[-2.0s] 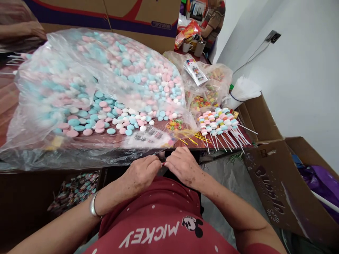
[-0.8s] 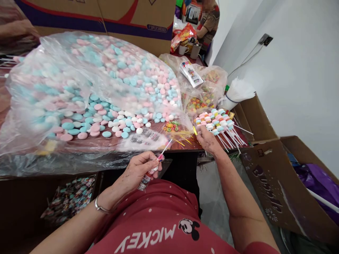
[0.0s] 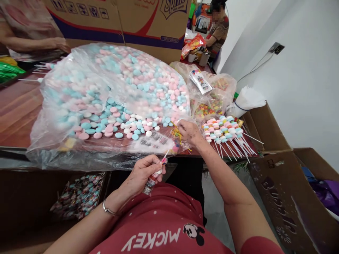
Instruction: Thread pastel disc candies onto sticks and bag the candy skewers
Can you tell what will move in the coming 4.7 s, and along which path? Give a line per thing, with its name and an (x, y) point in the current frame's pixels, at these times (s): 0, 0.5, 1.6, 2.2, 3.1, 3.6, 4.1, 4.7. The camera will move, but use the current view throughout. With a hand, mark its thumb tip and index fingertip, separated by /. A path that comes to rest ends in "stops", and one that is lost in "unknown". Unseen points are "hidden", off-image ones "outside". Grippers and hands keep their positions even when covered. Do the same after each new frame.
bagged candy skewer: (154, 177) (155, 169) (155, 170) (145, 182) (142, 129) hidden hidden hidden
gold twist tie: (177, 129) (177, 131) (164, 153) (156, 154) (143, 156) hidden hidden hidden
small clear printed candy bag: hidden hidden hidden hidden hidden (151, 144) (151, 144) (158, 142)
left hand: (164, 164)/(159, 169) (164, 155)/(159, 159) (164, 154)/(160, 156) (163, 176)/(165, 174) (127, 155)/(143, 169) unknown
right hand: (179, 127)/(177, 129) (179, 130)/(183, 130) (165, 157)/(163, 159) (165, 168)/(166, 169) (146, 153)/(144, 158) (161, 149)/(159, 154) (176, 147)/(173, 142) (176, 149)/(173, 153)

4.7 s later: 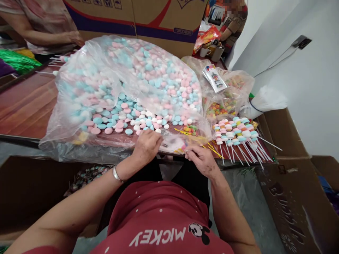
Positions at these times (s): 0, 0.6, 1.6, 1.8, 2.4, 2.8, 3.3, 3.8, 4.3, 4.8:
small clear printed candy bag: (171, 143) (175, 137) (183, 120) (187, 124) (186, 132) (183, 132) (183, 134) (186, 131) (185, 129) (172, 124)
pink and white candy skewer: hidden hidden hidden hidden hidden hidden hidden hidden (240, 136) (200, 125)
left hand: (161, 137)/(161, 140) (166, 135)/(170, 138) (173, 119)/(178, 123) (188, 133)/(185, 135) (180, 139)/(177, 145) (178, 139)/(177, 144) (177, 140)/(177, 142) (178, 137)/(180, 140) (177, 134)/(176, 139) (166, 130)/(165, 136)
right hand: (187, 150)/(183, 155) (184, 142)/(183, 146) (199, 135)/(194, 134) (195, 134)/(189, 131) (190, 137)/(187, 142) (188, 135)/(186, 140) (189, 133)/(184, 136) (227, 135)/(228, 133) (236, 144)/(232, 144) (220, 133)/(213, 124)

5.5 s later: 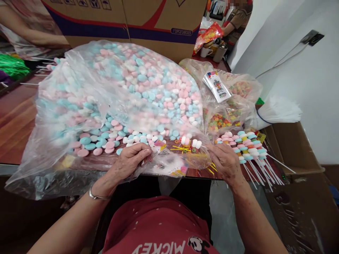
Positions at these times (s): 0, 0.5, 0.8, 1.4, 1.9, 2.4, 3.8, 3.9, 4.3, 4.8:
small clear printed candy bag: (150, 154) (170, 171) (175, 171) (160, 169) (157, 169) (153, 168) (162, 175) stops
pink and white candy skewer: (190, 143) (168, 144) (167, 144) (160, 150) (158, 152) (156, 152) (163, 149) (162, 151) (163, 153) (163, 155)
left hand: (150, 150)/(149, 157) (167, 170)/(170, 175) (169, 169)/(172, 172) (155, 168)/(156, 175) (151, 169)/(153, 175) (149, 169)/(150, 176) (155, 171)/(154, 181) (153, 170)/(152, 181) (153, 170)/(151, 182) (154, 174)/(153, 184)
right hand: (210, 150)/(203, 147) (183, 163)/(178, 166) (172, 167)/(166, 169) (206, 147)/(199, 144) (228, 130)/(226, 129) unknown

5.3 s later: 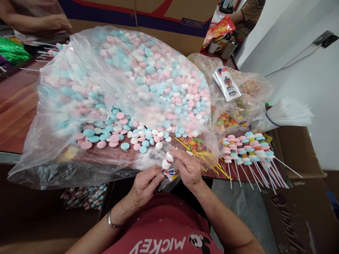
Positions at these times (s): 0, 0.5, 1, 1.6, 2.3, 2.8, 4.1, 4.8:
small clear printed candy bag: (168, 176) (161, 171) (162, 171) (164, 170) (162, 175) (159, 179) stops
pink and white candy skewer: (168, 161) (163, 154) (164, 154) (166, 153) (165, 157) (162, 161) (160, 162) (163, 161)
pale disc candy: (171, 155) (188, 155) (188, 155) (188, 155) (188, 155) (187, 155) (175, 155) (172, 151)
orange gummy ring: hidden hidden hidden (174, 145) (173, 150) (169, 154) stops
left hand: (162, 176)/(163, 184) (156, 172)/(156, 179) (157, 171)/(157, 178) (158, 171)/(158, 177) (156, 175)/(157, 180) (152, 178)/(154, 183) (148, 180)/(150, 185) (150, 181)/(152, 184)
right hand: (175, 158)/(167, 153) (185, 139)/(180, 137) (181, 139)/(178, 139) (179, 145)/(172, 144) (189, 146)/(182, 136) (189, 156)/(184, 154) (179, 157)/(172, 153) (172, 153)/(172, 148)

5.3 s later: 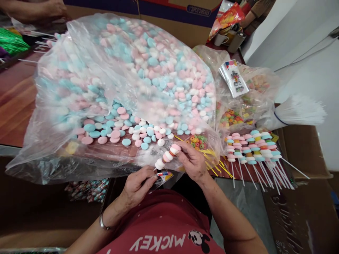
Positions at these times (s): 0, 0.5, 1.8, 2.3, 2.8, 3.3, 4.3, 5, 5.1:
small clear printed candy bag: (163, 177) (162, 177) (172, 179) (157, 162) (157, 159) (150, 158) stops
pink and white candy skewer: (167, 157) (167, 156) (175, 147) (177, 145) (178, 145) (177, 150) (178, 153) stops
pale disc candy: (176, 148) (175, 148) (181, 137) (171, 138) (171, 138) (162, 146) (164, 152) stops
left hand: (155, 177)/(156, 182) (154, 177)/(156, 182) (165, 174)/(167, 180) (154, 161)/(156, 166) (148, 162)/(150, 165) (144, 158)/(145, 162) (146, 155)/(144, 162) stops
right hand: (177, 153)/(172, 145) (178, 152)/(171, 147) (175, 153)/(174, 139) (183, 146)/(180, 138) (195, 158)/(193, 161) (204, 157)/(195, 152) (203, 156)/(196, 152) (203, 158)/(197, 155) (202, 158)/(197, 155)

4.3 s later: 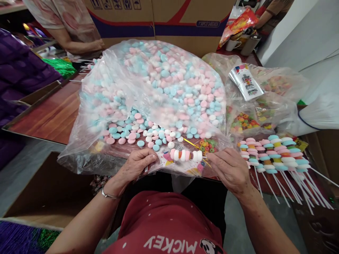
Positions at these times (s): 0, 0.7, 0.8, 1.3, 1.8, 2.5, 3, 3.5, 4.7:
small clear printed candy bag: (160, 160) (161, 159) (161, 159) (165, 166) (163, 160) stops
pink and white candy skewer: (186, 155) (186, 157) (186, 158) (187, 163) (187, 159) (185, 159) (185, 156) (187, 156) (190, 154)
pale disc candy: (173, 154) (173, 155) (173, 156) (175, 165) (175, 157) (173, 157) (173, 153) (174, 154) (176, 153)
left hand: (157, 156)/(154, 162) (158, 155)/(154, 162) (158, 155)/(154, 162) (160, 161)/(155, 168) (160, 156)/(154, 165) (159, 154)/(155, 163) (163, 161)/(157, 166) (160, 157)/(155, 163) (159, 157)/(156, 163)

